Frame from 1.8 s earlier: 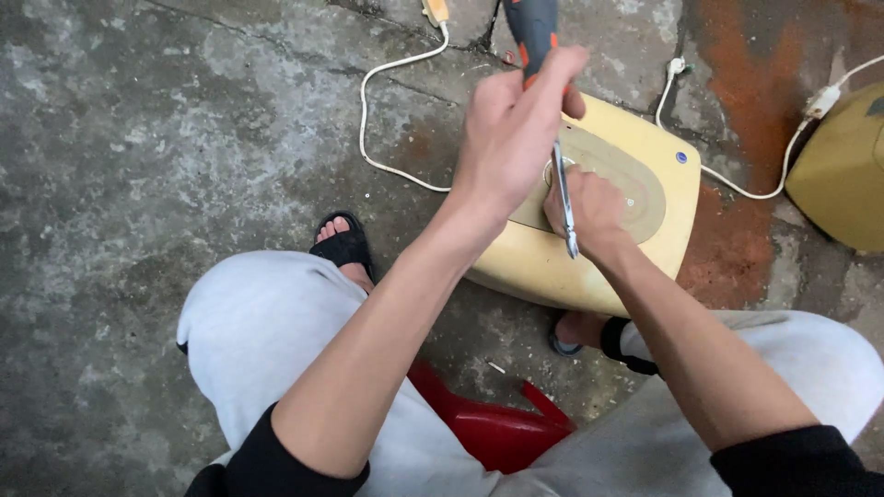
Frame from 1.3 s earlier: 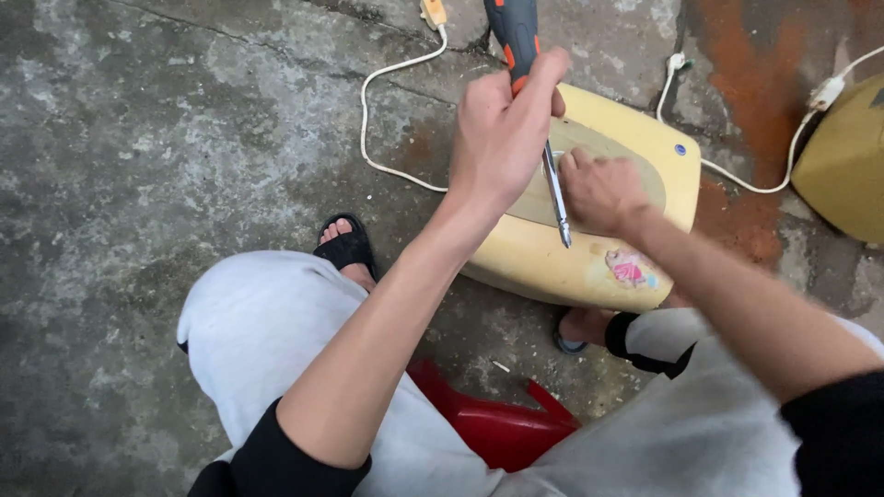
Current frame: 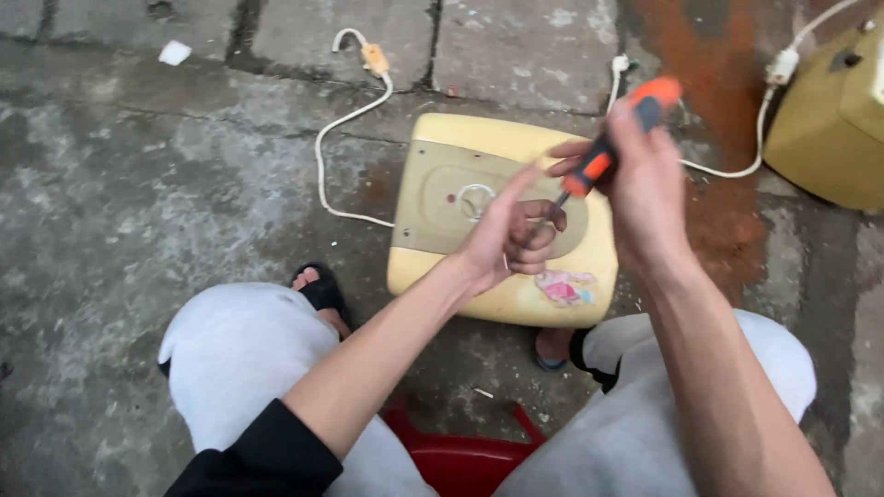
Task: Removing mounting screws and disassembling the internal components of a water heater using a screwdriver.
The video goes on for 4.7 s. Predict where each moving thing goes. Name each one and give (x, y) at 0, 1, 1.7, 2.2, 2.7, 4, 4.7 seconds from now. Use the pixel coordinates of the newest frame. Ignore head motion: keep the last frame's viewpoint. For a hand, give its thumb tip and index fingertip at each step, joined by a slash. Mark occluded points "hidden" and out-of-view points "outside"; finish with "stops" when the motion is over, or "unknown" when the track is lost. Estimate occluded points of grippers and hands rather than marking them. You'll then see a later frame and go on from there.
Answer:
orange and gray screwdriver: (587, 174) (700, 171) (747, 167) (724, 160) (657, 127) (520, 146) (451, 202)
small metal screw: hidden (569, 240) (606, 215) (587, 214) (518, 175) (401, 176) (370, 188)
left hand: (528, 161)/(555, 224) (552, 176)/(623, 225) (530, 163)/(541, 199) (570, 176)/(575, 200) (500, 188)/(511, 186) (399, 169)/(421, 168) (368, 183)/(393, 185)
right hand: (627, 108)/(618, 124) (779, 113)/(746, 124) (850, 121)/(804, 131) (824, 114)/(777, 110) (755, 81)/(712, 83) (549, 126)/(558, 110) (442, 213)/(475, 177)

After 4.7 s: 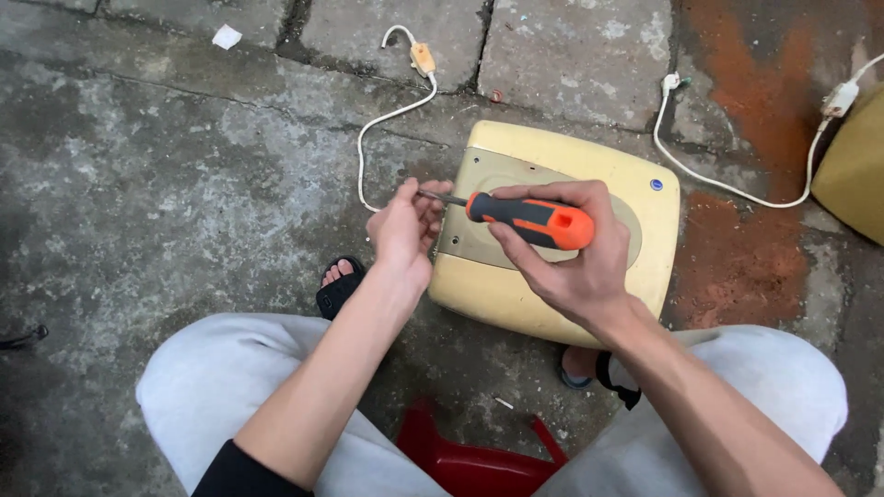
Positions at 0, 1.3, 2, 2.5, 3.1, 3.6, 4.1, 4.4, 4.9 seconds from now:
orange and gray screwdriver: (497, 211) (481, 335) (475, 327) (473, 202) (471, 176) (478, 191) (486, 192) (484, 198) (491, 203)
small metal screw: (416, 191) (466, 266) (459, 256) (453, 206) (443, 192) hidden hidden hidden hidden
left hand: (408, 182)/(433, 185) (461, 282)/(476, 286) (459, 278)/(471, 276) (430, 279)/(444, 274) (465, 220)/(456, 180) (467, 228)/(447, 207) (476, 222)/(471, 194) (463, 224)/(463, 218) (475, 222)/(470, 229)
right hand: (495, 228)/(535, 195) (483, 353)/(482, 314) (468, 323)/(467, 293) (458, 217)/(480, 190) (468, 175)/(470, 121) (438, 189)/(440, 155) (469, 198)/(492, 165) (469, 206)/(492, 166) (469, 188)/(510, 192)

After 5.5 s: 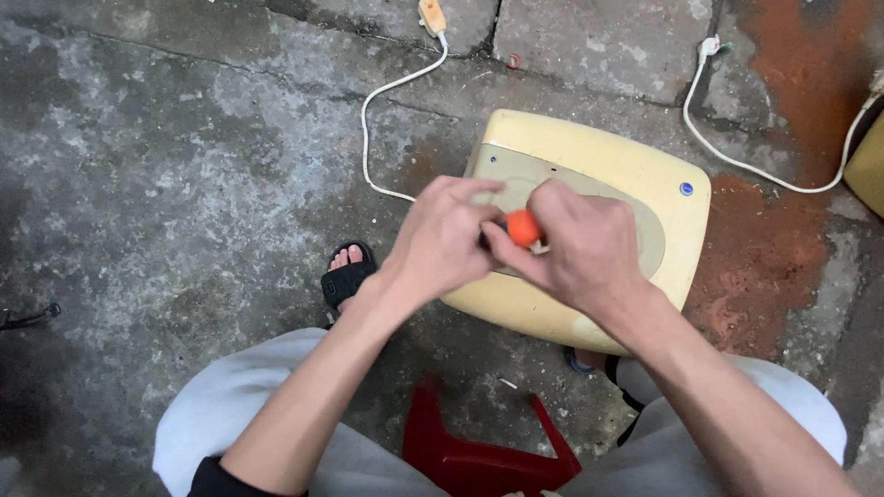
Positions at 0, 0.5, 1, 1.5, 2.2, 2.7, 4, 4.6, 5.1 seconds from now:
orange and gray screwdriver: (515, 229) (502, 226) (503, 211) (511, 235) (516, 222) (512, 219) (492, 221) (478, 221) (505, 213)
left hand: (498, 249)/(503, 229) (490, 246)/(481, 227) (502, 241)/(494, 214) (489, 253)/(494, 237) (503, 246)/(501, 218) (506, 246)/(502, 231) (477, 250)/(476, 219) (485, 255)/(482, 213) (487, 242)/(490, 224)
right hand: (495, 221)/(537, 218) (489, 233)/(515, 217) (485, 228)/(503, 189) (523, 261)/(483, 199) (493, 232)/(526, 204) (511, 235)/(515, 196) (475, 233)/(502, 207) (482, 234)/(492, 205) (490, 229)/(505, 190)

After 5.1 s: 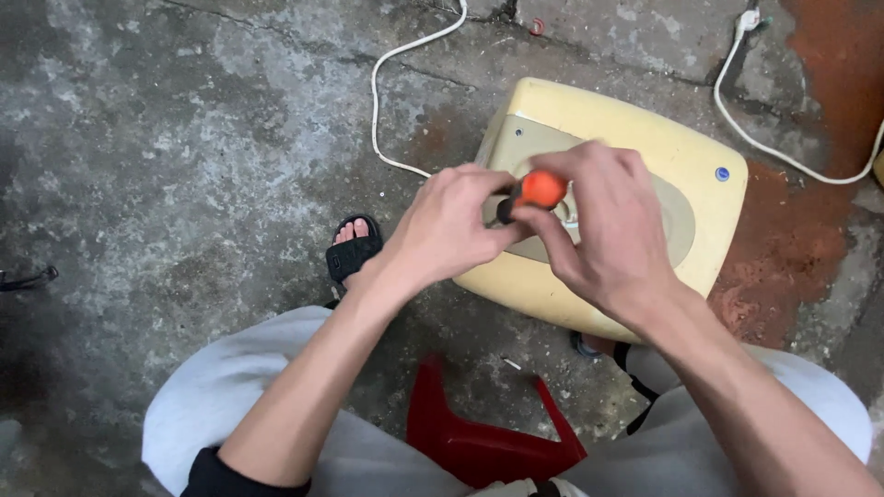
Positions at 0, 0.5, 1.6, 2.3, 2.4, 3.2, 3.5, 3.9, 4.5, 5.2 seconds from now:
orange and gray screwdriver: (529, 196) (514, 230) (527, 287) (529, 273) (503, 248) (517, 251) (512, 257) (513, 237) (493, 233) (502, 254)
left hand: (507, 227)/(510, 208) (504, 248)/(507, 226) (494, 291)/(524, 276) (519, 272)/(518, 260) (529, 249)/(529, 251) (527, 262)/(506, 274) (509, 245)/(494, 253) (442, 242)/(437, 243) (461, 256)/(458, 250) (531, 229)/(525, 215)
right hand: (513, 214)/(534, 171) (511, 252)/(493, 201) (527, 303)/(469, 249) (526, 291)/(486, 293) (490, 257)/(471, 235) (461, 267)/(472, 280) (465, 227)/(476, 273) (459, 236)/(480, 260) (454, 248)/(455, 242) (451, 275)/(452, 248)

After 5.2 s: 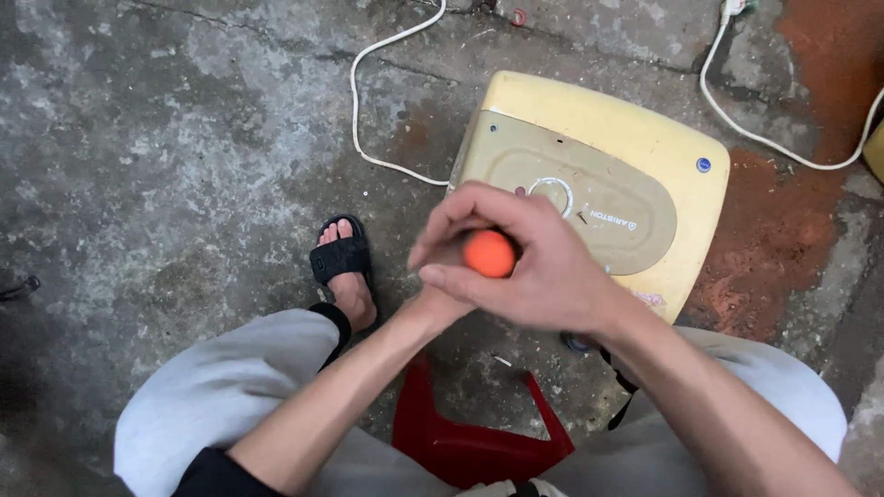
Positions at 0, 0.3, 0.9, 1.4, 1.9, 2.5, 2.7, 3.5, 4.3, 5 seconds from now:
orange and gray screwdriver: (488, 253) (479, 235) (482, 227) (488, 228) (501, 217) (533, 171) (523, 176) (448, 270) (422, 218) (453, 201)
left hand: (520, 226)/(514, 212) (480, 234)/(500, 223) (473, 196)/(491, 196) (504, 207)/(504, 218) (525, 227)/(520, 223) (497, 204)/(509, 152) (489, 208)/(506, 148) (431, 274)/(450, 228) (424, 265)/(411, 225) (440, 244)/(449, 221)
right hand: (431, 276)/(431, 248) (437, 263)/(450, 240) (442, 253)/(451, 231) (449, 257)/(456, 244) (445, 221)/(469, 200) (521, 176)/(522, 146) (506, 186)/(505, 160) (406, 248)/(452, 238) (437, 232)/(437, 168) (475, 235)/(463, 158)

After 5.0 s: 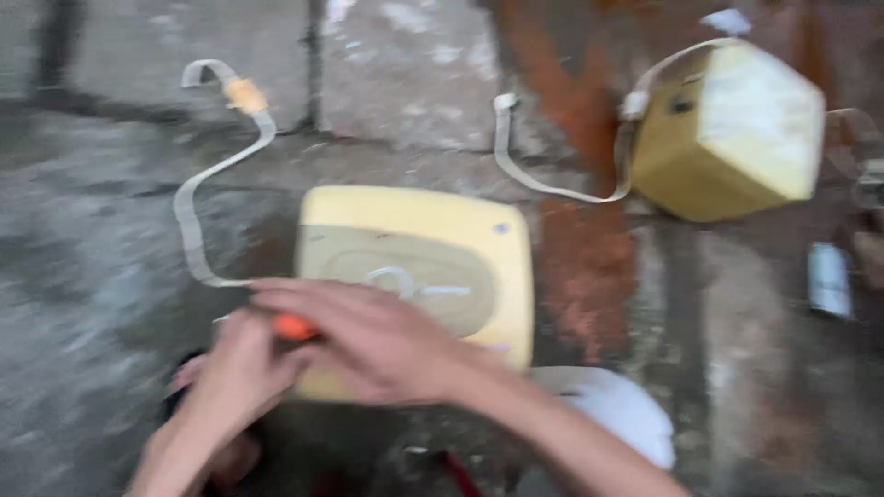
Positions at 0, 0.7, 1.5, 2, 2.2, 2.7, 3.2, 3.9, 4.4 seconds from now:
orange and gray screwdriver: (291, 329) (312, 316) (322, 325) (310, 306) (313, 313) (320, 315) (303, 302) (325, 309) (296, 305)
left hand: (301, 366)/(306, 340) (325, 336)/(313, 319) (320, 349)/(323, 317) (335, 328)/(324, 303) (319, 332)/(318, 310) (318, 339)/(318, 317) (316, 329)/(315, 308) (315, 331)/(312, 318) (306, 323)/(305, 317)
right hand: (299, 365)/(268, 302) (317, 347)/(288, 287) (315, 356)/(279, 317) (305, 351)/(266, 289) (310, 331)/(277, 302) (314, 355)/(258, 309) (281, 348)/(283, 285) (286, 346)/(269, 288) (270, 332)/(273, 284)

